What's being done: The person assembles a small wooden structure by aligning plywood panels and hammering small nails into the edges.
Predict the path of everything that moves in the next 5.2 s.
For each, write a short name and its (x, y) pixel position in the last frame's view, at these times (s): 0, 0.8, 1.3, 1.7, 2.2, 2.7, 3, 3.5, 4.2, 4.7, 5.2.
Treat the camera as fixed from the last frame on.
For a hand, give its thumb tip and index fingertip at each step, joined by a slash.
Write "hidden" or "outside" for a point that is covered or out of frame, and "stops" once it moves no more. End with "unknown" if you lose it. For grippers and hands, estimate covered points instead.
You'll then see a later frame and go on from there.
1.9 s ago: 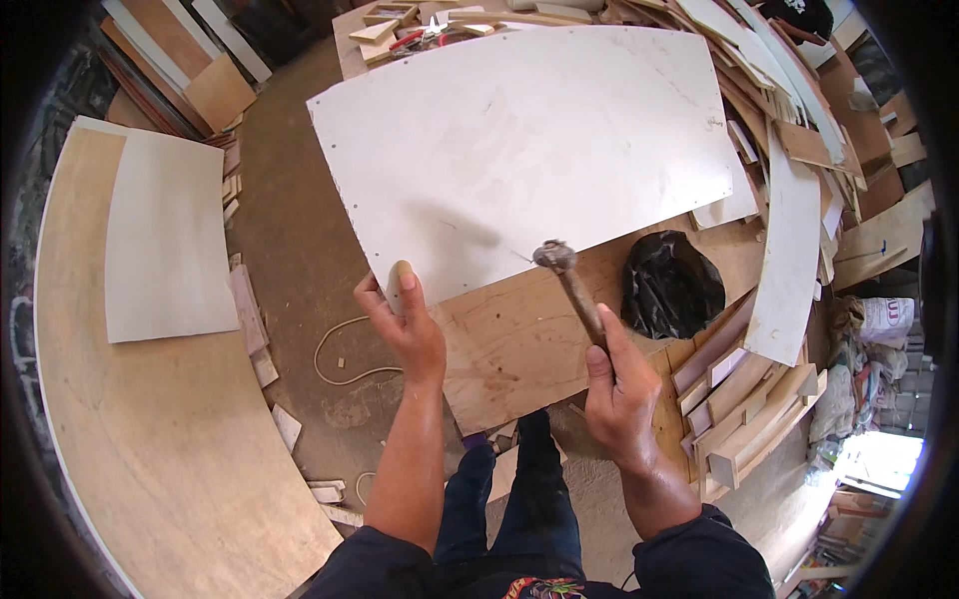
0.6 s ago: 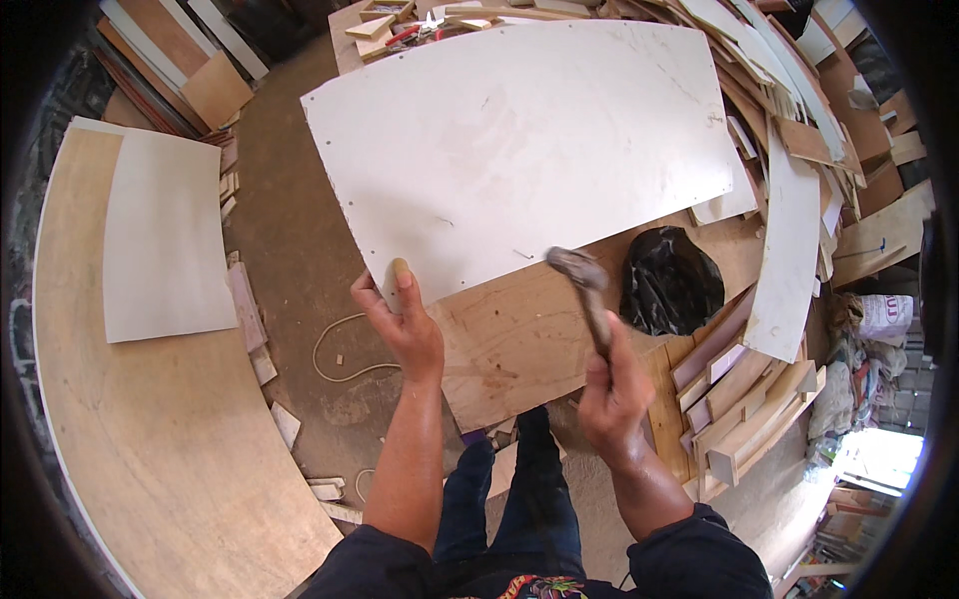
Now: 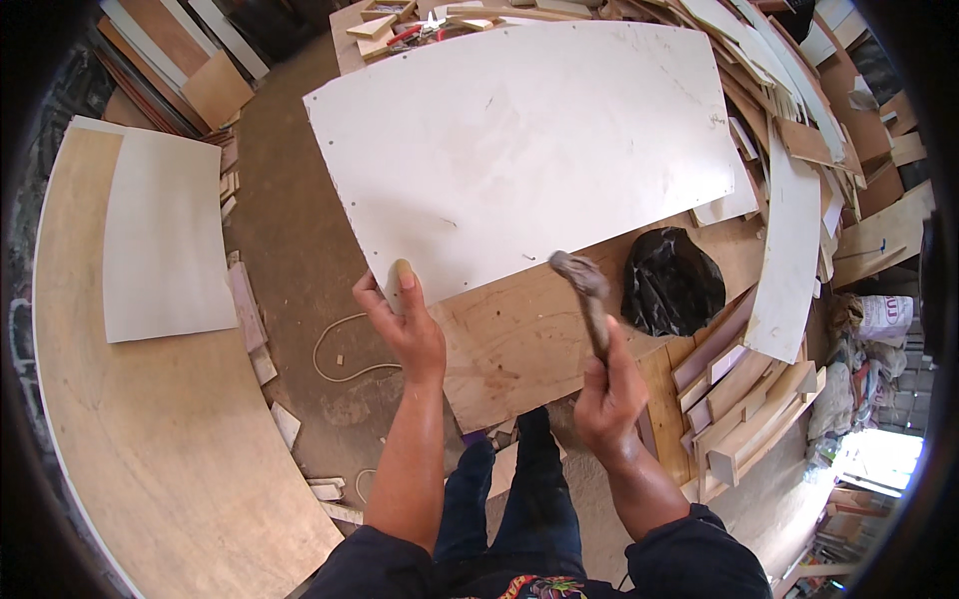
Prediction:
hammer with wooden handle: (595, 317) (574, 315) (567, 314) (569, 315) (559, 341) (548, 317) (548, 311) (549, 311) (557, 317) stops
small metal nail: hidden hidden hidden hidden hidden hidden hidden hidden hidden (683, 240) (612, 184)
left hand: (402, 273)/(387, 264) (402, 273)/(387, 265) (401, 273)/(389, 265) (401, 274)/(387, 264) (395, 272)/(380, 261) (384, 279)/(344, 237) (375, 262)/(339, 217) (386, 246)/(343, 208) (533, 236)/(536, 209) (536, 243)/(535, 214) (590, 185)/(588, 156)
right hand: (588, 356)/(604, 315) (579, 354)/(594, 315) (574, 355)/(591, 313) (576, 354)/(592, 314) (572, 360)/(579, 339) (572, 336)/(575, 319) (572, 330)/(576, 317) (578, 323)/(582, 311) (681, 242)/(682, 235) (690, 243)/(691, 238) (634, 186)/(622, 176)

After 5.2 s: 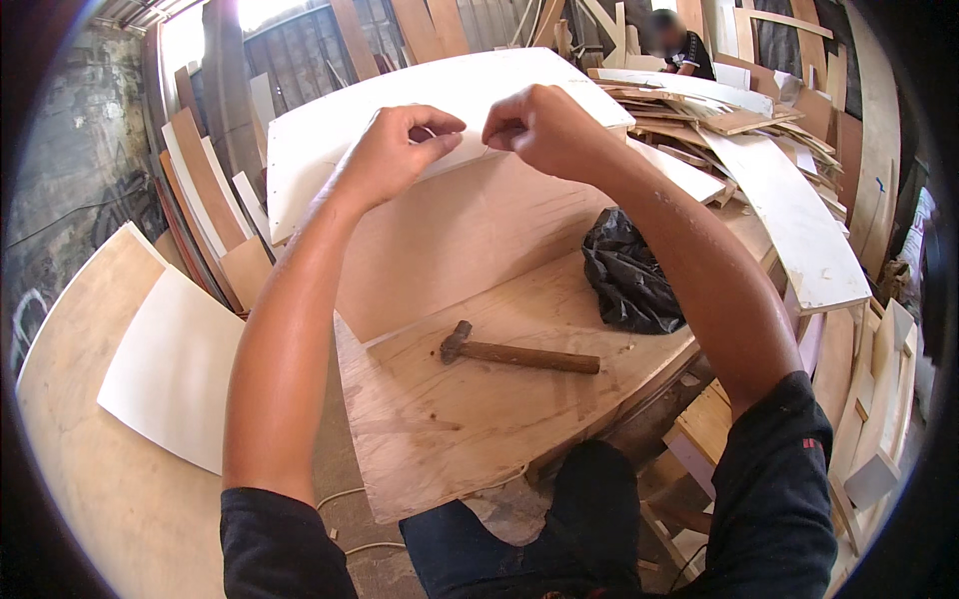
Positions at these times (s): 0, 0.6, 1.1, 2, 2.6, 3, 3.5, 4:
hammer with wooden handle: (515, 355) (515, 355) (515, 355) (557, 201) (541, 126) (539, 126) (551, 119) (540, 107)
left hand: (457, 140)/(455, 131) (471, 150)/(468, 140) (476, 142)/(469, 137) (478, 147)/(461, 144) stops
right hand: (505, 135)/(492, 133) (494, 130)/(481, 130) (479, 140)/(491, 136) (585, 232)/(588, 225) (554, 152)/(552, 133) (553, 149)/(551, 128) (560, 146)/(559, 122) (555, 133)/(551, 109)

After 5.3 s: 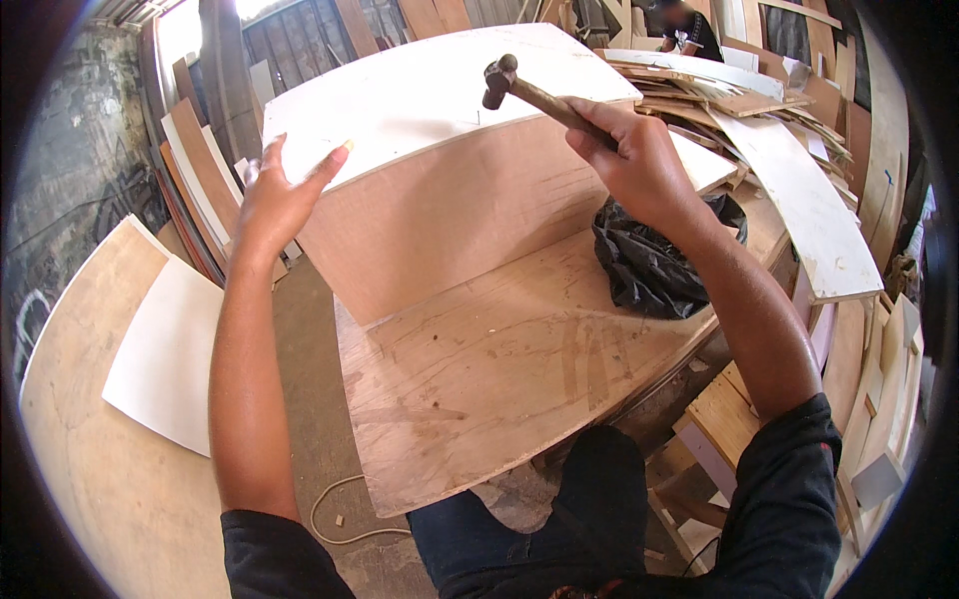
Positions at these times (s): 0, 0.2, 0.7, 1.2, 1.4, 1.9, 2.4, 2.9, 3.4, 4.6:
hammer with wooden handle: (554, 108) (545, 115) (542, 109) (541, 95) (545, 72) (544, 67) (537, 93) (540, 69) (541, 101) (542, 230)
left hand: (348, 154)/(279, 135) (351, 156)/(279, 145) (353, 161)/(277, 147) stops
right hand: (571, 134)/(567, 107) (566, 141)/(550, 99) (556, 137)/(547, 97) (558, 104)/(553, 85) (557, 104)/(550, 86) (560, 90)/(557, 76) (556, 103)/(552, 90) (560, 96)/(556, 83) (561, 108)/(552, 92) (567, 232)/(549, 207)

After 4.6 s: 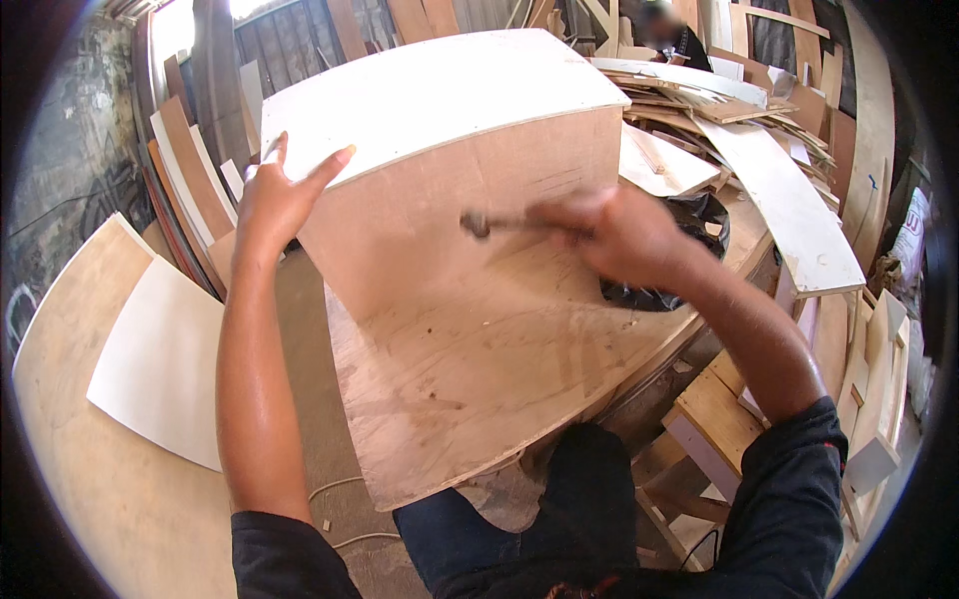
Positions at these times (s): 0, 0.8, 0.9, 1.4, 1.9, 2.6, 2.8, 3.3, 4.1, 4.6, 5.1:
hammer with wooden handle: (533, 226) (554, 306) stops
small metal nail: hidden hidden hidden hidden (634, 190) (548, 94) (537, 100) (524, 105) stops
right hand: (558, 228)/(540, 204) (661, 230)/(654, 226) (659, 241)/(648, 234) (644, 246)/(634, 234) (642, 194)/(640, 187) (561, 97)/(556, 99) (552, 95)/(544, 95) (537, 102)/(532, 101) stops

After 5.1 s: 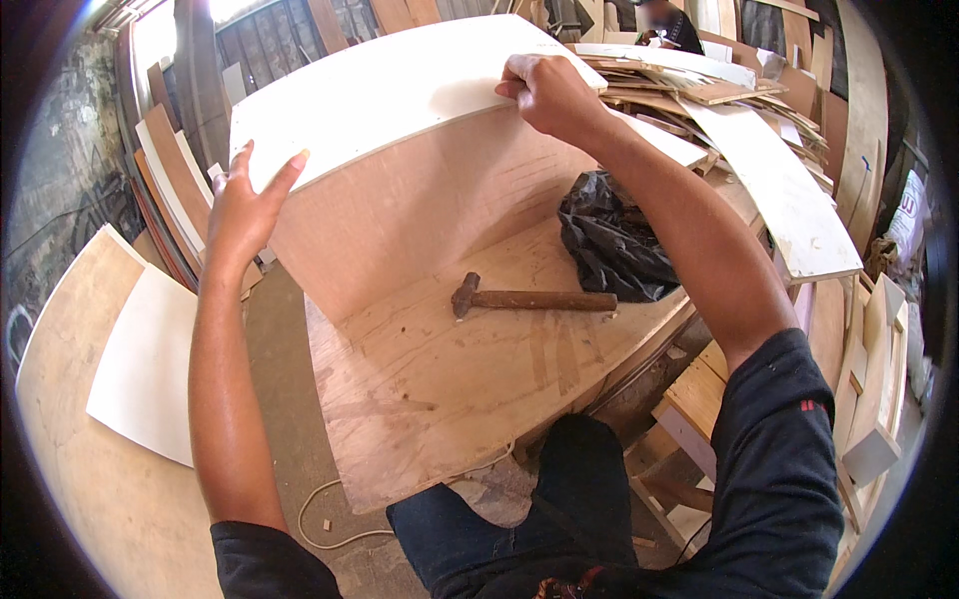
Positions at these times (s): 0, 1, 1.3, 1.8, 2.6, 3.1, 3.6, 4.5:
hammer with wooden handle: (530, 299) (530, 299) (530, 299) (530, 299) (525, 340) (597, 276) (579, 184) (571, 185)
small metal nail: (501, 90) (496, 88) (490, 81) (470, 163) (493, 123) (504, 139) (507, 131) (499, 151)
left hand: (306, 158)/(244, 150) (300, 160)/(243, 145) (302, 150)/(248, 129) (462, 167)/(463, 156) (488, 126)/(484, 123) (496, 146)/(496, 135) (506, 141)/(500, 124) (494, 156)/(489, 152)
right hand: (509, 85)/(509, 84) (506, 83)/(500, 80) (501, 81)/(496, 78) (482, 159)/(483, 128) (537, 361)/(545, 337) (599, 297)/(610, 292) (584, 208)/(594, 211) (579, 213)/(587, 198)

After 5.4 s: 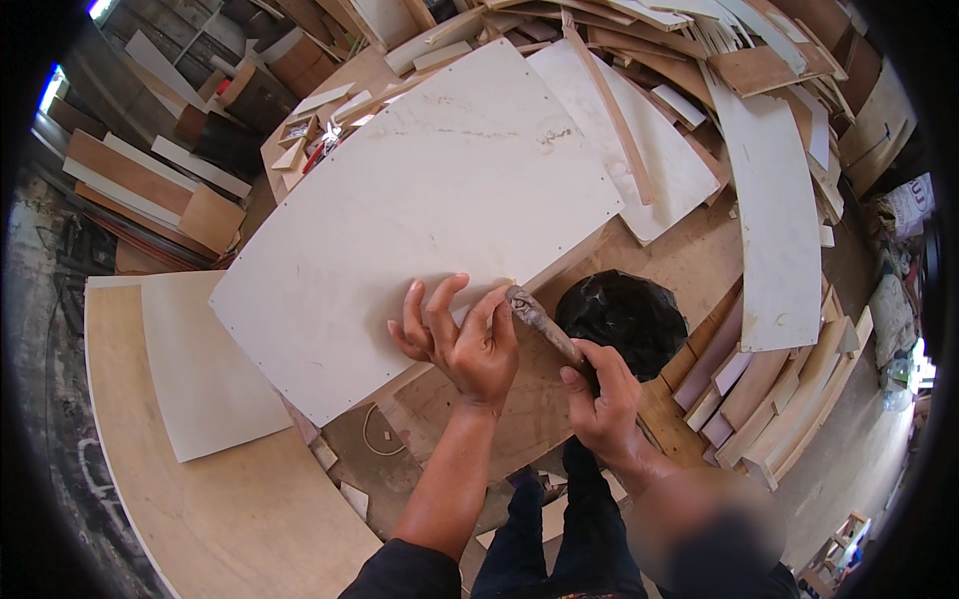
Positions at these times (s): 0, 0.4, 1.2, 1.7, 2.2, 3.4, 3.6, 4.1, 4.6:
hammer with wooden handle: (557, 337) (551, 332) (553, 313) (548, 308) (577, 286) (478, 211) (481, 220) (476, 220) (473, 217)
small metal nail: (505, 292) (505, 292) (505, 292) (501, 292) hidden (426, 222) stops
left hand: (488, 310)/(498, 303) (498, 300)/(497, 301) (505, 296)/(505, 300) (504, 297)/(498, 298) (449, 284)/(409, 274) (460, 252)/(434, 226) (461, 251)/(436, 230) (458, 241)/(435, 231) unknown
right hand: (563, 367)/(573, 340) (560, 364)/(568, 336) (580, 351)/(582, 315) (576, 344)/(577, 309) (600, 321)/(604, 290) (519, 236)/(509, 204) (520, 247)/(510, 213) (515, 247)/(506, 213) (513, 244)/(503, 207)

